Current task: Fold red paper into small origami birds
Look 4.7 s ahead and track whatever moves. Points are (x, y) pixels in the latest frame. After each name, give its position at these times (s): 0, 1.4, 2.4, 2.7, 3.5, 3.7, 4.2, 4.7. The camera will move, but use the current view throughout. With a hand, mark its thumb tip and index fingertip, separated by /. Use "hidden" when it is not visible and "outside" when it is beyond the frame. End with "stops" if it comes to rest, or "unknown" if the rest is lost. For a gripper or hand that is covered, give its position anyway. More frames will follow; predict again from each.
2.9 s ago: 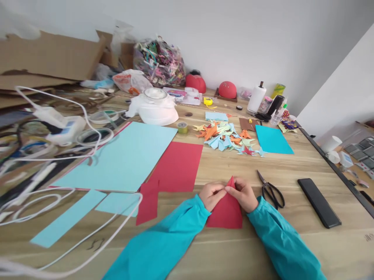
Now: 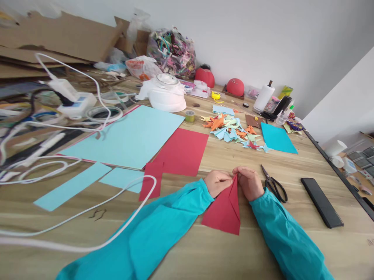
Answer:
folded red paper: (226, 210) (230, 202) (228, 200) (230, 201) (227, 212) (225, 207) (219, 185) (222, 166)
left hand: (233, 179)/(227, 189) (230, 181)/(224, 188) (232, 172)/(231, 174) (235, 174)/(231, 175) (233, 172)/(228, 177) (232, 170)/(227, 174) (215, 151)/(210, 157) (206, 145)/(202, 153)
right hand: (237, 168)/(236, 171) (241, 166)/(241, 169) (241, 165)/(241, 169) (236, 168)/(236, 171) (229, 177)/(231, 182) (229, 179)/(231, 184) (233, 179)/(234, 183) (251, 161)/(237, 170)

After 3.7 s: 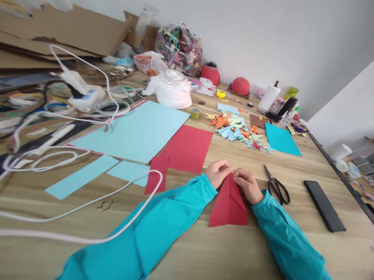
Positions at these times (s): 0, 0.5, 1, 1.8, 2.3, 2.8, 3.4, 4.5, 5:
folded red paper: (228, 205) (222, 183) (226, 164) (247, 172) (255, 156) (256, 156) (249, 150) (249, 154) (250, 158)
left hand: (236, 168)/(230, 173) (220, 149)/(214, 155) (211, 143)/(207, 150) (227, 156)/(221, 160) (244, 178)/(239, 180) (242, 180)/(238, 184) (243, 173)/(239, 180) (243, 177)/(238, 184) (242, 180)/(237, 187)
right hand: (233, 178)/(235, 183) (237, 178)/(238, 181) (256, 161)/(242, 169) (229, 180)/(230, 178) (236, 173)/(236, 178) (240, 168)/(239, 170) (236, 173)/(233, 172) (237, 171)/(237, 175) (243, 165)/(242, 164)

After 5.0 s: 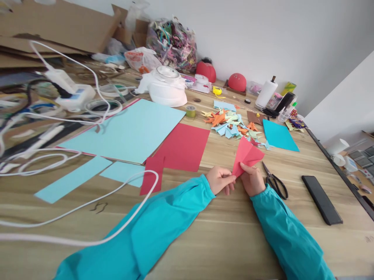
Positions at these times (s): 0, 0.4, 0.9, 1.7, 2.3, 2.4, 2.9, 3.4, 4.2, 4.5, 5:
folded red paper: (247, 155) (240, 158) (249, 154) (243, 155) (233, 149) (237, 151) (230, 148) (234, 157) (233, 157) (233, 157) (230, 161)
left hand: (239, 177)/(235, 184) (237, 175)/(235, 184) (235, 179)/(233, 186) (236, 177)/(232, 184) (234, 164)/(231, 168) (236, 166)/(232, 172) (222, 158)/(222, 157) (226, 170)/(232, 166) (233, 167)/(233, 164) (233, 162)/(231, 167) (229, 163)/(227, 169)
right hand: (240, 162)/(239, 161) (234, 168)/(235, 178) (243, 160)/(241, 157) (249, 155)/(242, 155) (237, 168)/(240, 156) (234, 171)/(232, 161) (234, 173)/(236, 157) (236, 172)/(233, 163) (234, 171)/(235, 165) (238, 165)/(235, 169) (237, 164)/(235, 167)

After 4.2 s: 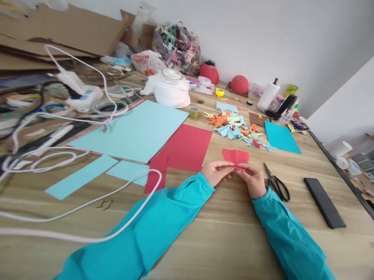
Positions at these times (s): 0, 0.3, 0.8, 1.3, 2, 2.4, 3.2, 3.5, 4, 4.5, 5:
folded red paper: (236, 158) (236, 158) (233, 162) (231, 163) stops
left hand: (235, 168)/(236, 165) (235, 163)/(234, 167) (231, 164)/(229, 170) (227, 169)/(224, 172) (224, 169)/(222, 172) stops
right hand: (237, 172)/(237, 166) (240, 166)/(237, 170) (239, 165)/(237, 168) (237, 168)/(237, 174) (236, 169)/(239, 176) stops

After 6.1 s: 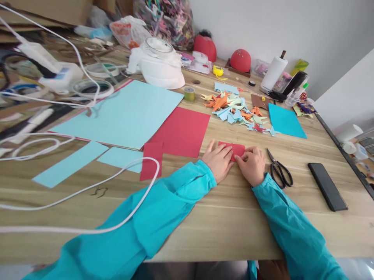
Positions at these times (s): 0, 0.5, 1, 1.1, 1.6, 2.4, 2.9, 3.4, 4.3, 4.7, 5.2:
left hand: (234, 162)/(235, 153) (232, 159)/(236, 153) (236, 171)/(235, 152) (236, 172)/(235, 152) (236, 174)/(236, 153) (228, 165)/(226, 153) (231, 170)/(233, 159) (234, 173)/(235, 159) (239, 163)/(234, 151) (243, 163)/(235, 150) (221, 153)/(224, 152)
right hand: (237, 156)/(241, 163) (237, 157)/(243, 164) (239, 157)/(242, 160) (239, 158)/(237, 157) (233, 169)/(231, 164) (233, 164)/(231, 164) (246, 165)/(239, 165) (246, 166)/(236, 163) (238, 166)/(235, 164) (239, 165)/(237, 167) (238, 165)/(235, 161)

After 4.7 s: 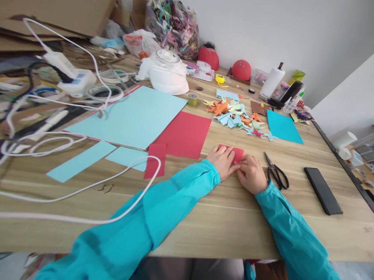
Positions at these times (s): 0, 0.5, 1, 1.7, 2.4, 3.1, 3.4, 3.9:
folded red paper: (237, 154) (232, 155) (231, 154) (231, 151) (231, 152) (228, 154) stops
left hand: (241, 166)/(234, 153) (221, 155)/(223, 155) (222, 166)/(222, 166) (228, 159)/(227, 159) (231, 161)/(228, 162) (224, 156)/(222, 157) (228, 160)/(229, 157) (229, 160)/(230, 162)
right hand: (237, 167)/(235, 170) (237, 168)/(233, 164) (236, 167)/(233, 162) (235, 164)/(233, 155) (232, 162)/(229, 164) (236, 160)/(230, 159) (235, 161)/(229, 160) (234, 161)/(228, 162)

